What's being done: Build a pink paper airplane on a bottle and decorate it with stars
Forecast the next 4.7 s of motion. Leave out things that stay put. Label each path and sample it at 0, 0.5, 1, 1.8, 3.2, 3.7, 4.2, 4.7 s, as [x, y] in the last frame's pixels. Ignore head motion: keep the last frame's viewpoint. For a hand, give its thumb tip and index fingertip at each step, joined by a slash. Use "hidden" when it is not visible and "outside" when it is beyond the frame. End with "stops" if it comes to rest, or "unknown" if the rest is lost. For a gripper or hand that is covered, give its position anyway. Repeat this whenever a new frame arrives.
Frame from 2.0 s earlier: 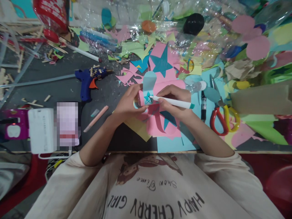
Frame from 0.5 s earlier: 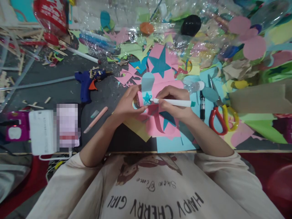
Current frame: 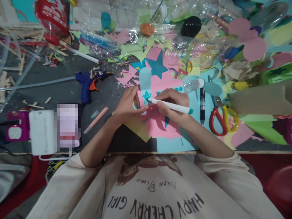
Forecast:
right hand: [155, 104]/[155, 106] [155, 103]/[156, 107] [152, 107]/[153, 111] [154, 104]/[154, 109] [156, 102]/[157, 106] [156, 102]/[158, 106] [156, 103]/[159, 107] [155, 103]/[160, 108]

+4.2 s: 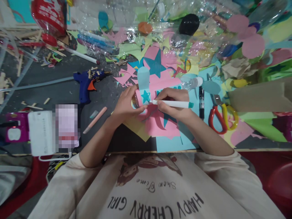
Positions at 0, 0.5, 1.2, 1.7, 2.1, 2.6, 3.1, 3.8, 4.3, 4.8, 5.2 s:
pink paper and bottle airplane with teal stars: [162, 86] [162, 86] [162, 86] [162, 86] [162, 86] [162, 86] [161, 82] [158, 66] [139, 84] [138, 98] [134, 97]
white marker with teal end: [172, 103] [172, 103] [173, 99] [173, 99] [172, 99] [173, 98] [183, 99] [176, 90] [183, 87] [178, 84] [171, 87]
left hand: [145, 106]/[143, 87] [145, 106]/[143, 87] [145, 107]/[143, 88] [145, 107]/[143, 88] [145, 106]/[143, 88] [144, 107]/[142, 88] [145, 104]/[140, 86] [148, 113]/[148, 91] [157, 131]/[165, 124] [106, 112]/[140, 94] [141, 107]/[147, 106]
right hand: [155, 102]/[158, 107] [154, 102]/[159, 107] [157, 96]/[159, 99] [156, 97]/[159, 101] [156, 97]/[158, 101] [157, 97]/[158, 101] [180, 101]/[163, 88] [169, 91]/[167, 80] [172, 79]/[167, 76] [161, 81]/[160, 77] [159, 87]/[156, 80]

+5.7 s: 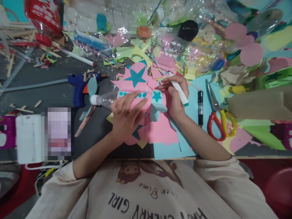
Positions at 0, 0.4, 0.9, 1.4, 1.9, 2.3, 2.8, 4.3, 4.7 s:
white marker with teal end: [179, 92] [178, 95] [171, 91] [169, 94] [170, 94] [199, 94] [178, 112] [186, 113] [183, 113]
left hand: [141, 111]/[148, 101] [137, 107]/[148, 99] [137, 106]/[145, 99] [142, 111]/[149, 106] [138, 115]/[148, 111] [144, 116]/[151, 107] [147, 117]/[155, 108] [147, 117]/[156, 106] [146, 117]/[158, 107]
right hand: [169, 88]/[165, 82] [166, 98]/[166, 83] [156, 95]/[160, 78] [153, 99]/[158, 82] [154, 98]/[159, 83] [186, 88]/[184, 79] [162, 108]/[158, 106] [171, 106]/[165, 109] [167, 107]/[164, 109]

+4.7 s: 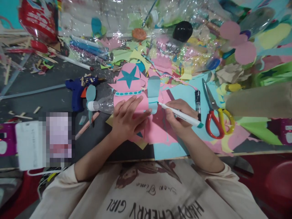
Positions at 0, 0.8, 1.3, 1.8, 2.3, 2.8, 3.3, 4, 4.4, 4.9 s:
white marker with teal end: [180, 114] [172, 120] [169, 121] [175, 113] [173, 114] [172, 119] [175, 113] [179, 117] [179, 117] [170, 116]
left hand: [145, 119]/[156, 109] [144, 119]/[150, 111] [146, 122]/[152, 112] [148, 122]/[154, 110] [148, 123]/[154, 110] [147, 121]/[153, 111] [146, 121]/[154, 111] [147, 121]/[155, 110] [146, 121]/[155, 110] [146, 120]/[152, 112]
right hand: [165, 108]/[162, 110] [158, 113]/[155, 117] [156, 115]/[152, 119] [161, 110]/[158, 107] [160, 110]/[155, 108] [156, 115]/[152, 115] [162, 109]/[158, 107] [162, 110]/[161, 115] [163, 110]/[161, 117] [157, 112]/[154, 111]

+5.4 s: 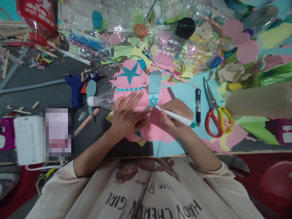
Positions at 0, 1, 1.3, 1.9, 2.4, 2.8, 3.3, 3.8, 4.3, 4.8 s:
white marker with teal end: [177, 117] [176, 110] [177, 110] [178, 110] [172, 112] [173, 112] [174, 112] [178, 112] stops
right hand: [160, 109]/[158, 115] [161, 106]/[157, 105] [162, 105]/[157, 105] [163, 105]/[159, 104] [158, 108]/[155, 107] [159, 107]/[155, 108] [160, 107]/[156, 107] [162, 106]/[158, 107] [162, 107]/[157, 107] [161, 107]/[157, 110]

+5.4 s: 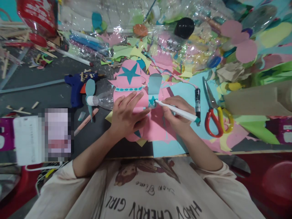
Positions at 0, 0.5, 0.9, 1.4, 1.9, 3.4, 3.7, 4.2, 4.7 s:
white marker with teal end: [177, 111] [179, 112] [180, 111] [180, 111] [181, 110] [171, 115] [172, 116] [173, 115] [175, 114]
right hand: [162, 105]/[158, 107] [163, 106]/[159, 108] [164, 104]/[159, 106] [164, 104]/[160, 106] [165, 103]/[161, 105] [156, 110]/[153, 111] [158, 109]/[154, 111] [160, 109]/[157, 111] [160, 108]/[157, 111]

